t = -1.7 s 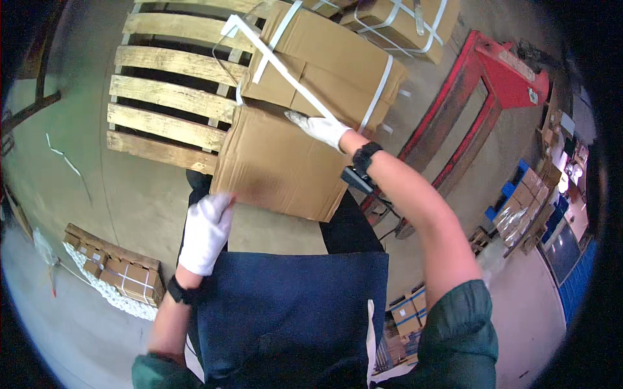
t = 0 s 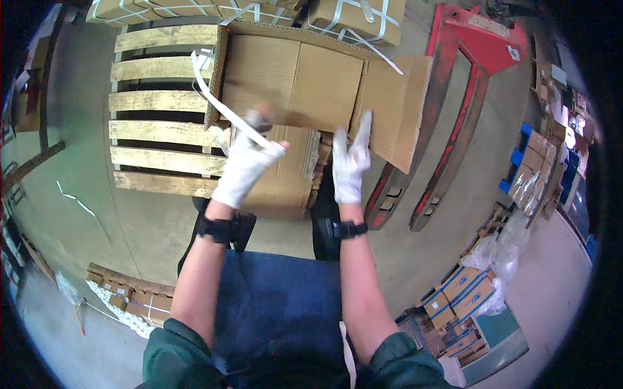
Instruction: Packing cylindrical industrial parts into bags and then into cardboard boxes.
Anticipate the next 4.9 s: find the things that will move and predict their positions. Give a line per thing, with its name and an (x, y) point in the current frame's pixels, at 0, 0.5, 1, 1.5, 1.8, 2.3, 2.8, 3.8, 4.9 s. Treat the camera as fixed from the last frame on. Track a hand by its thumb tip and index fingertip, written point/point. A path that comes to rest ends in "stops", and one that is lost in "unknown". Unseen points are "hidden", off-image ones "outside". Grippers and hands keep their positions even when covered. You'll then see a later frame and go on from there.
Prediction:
white packing strap: (229, 114) (243, 61) stops
small cardboard box base: hidden hidden (308, 138) (280, 255) outside outside hidden hidden hidden
small cardboard box lid: (324, 88) (318, 90) (306, 132) (273, 254) outside outside hidden hidden hidden
left hand: (282, 139)/(264, 109) (304, 116)/(311, 114) (297, 161)/(293, 152) (233, 257)/(235, 235) outside/(153, 373) unknown
right hand: (341, 135)/(367, 115) (314, 64)/(327, 42) (302, 82)/(313, 80) (302, 179)/(291, 182) outside/(196, 356) unknown

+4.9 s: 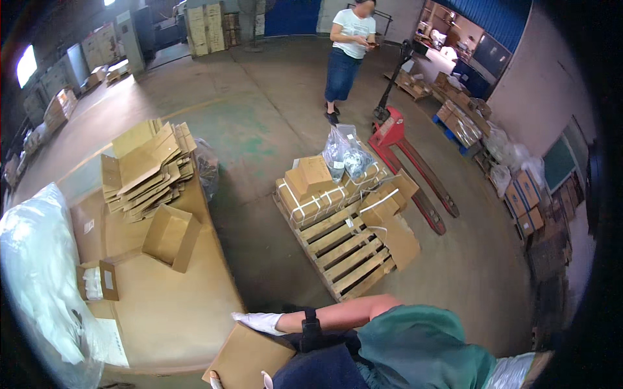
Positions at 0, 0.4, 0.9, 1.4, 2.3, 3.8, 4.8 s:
small cardboard box base: (249, 362) (172, 362) (140, 349) (141, 346) (130, 348) (133, 348) (124, 356)
small cardboard box lid: (247, 360) (173, 360) (140, 346) (140, 340) (115, 317) (128, 291) (128, 291)
left hand: (212, 376)/(225, 366) (132, 355)/(145, 351) (120, 346)/(128, 343) (117, 341)/(127, 337) (126, 352)/(123, 350) (139, 380)/(137, 373) (108, 343)/(111, 343)
right hand: (232, 313)/(233, 327) (172, 319)/(178, 325) (142, 327)/(156, 331) (149, 325)/(154, 329) (146, 351)/(141, 340) (163, 362)/(165, 362) (115, 339)/(128, 340)

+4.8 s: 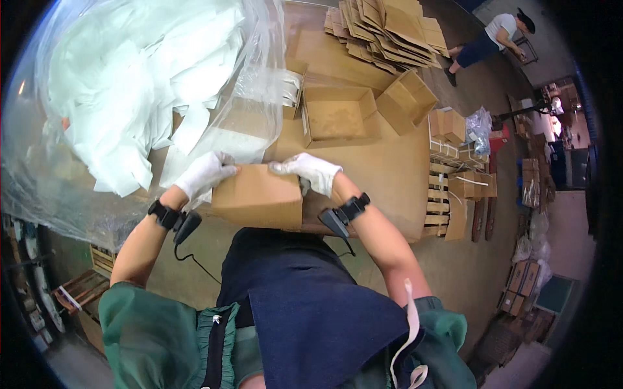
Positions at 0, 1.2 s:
small cardboard box base: (258, 195) (395, 195)
left hand: (234, 171)/(234, 172) (330, 134)/(341, 125)
right hand: (272, 168)/(275, 175) (394, 226)/(390, 219)

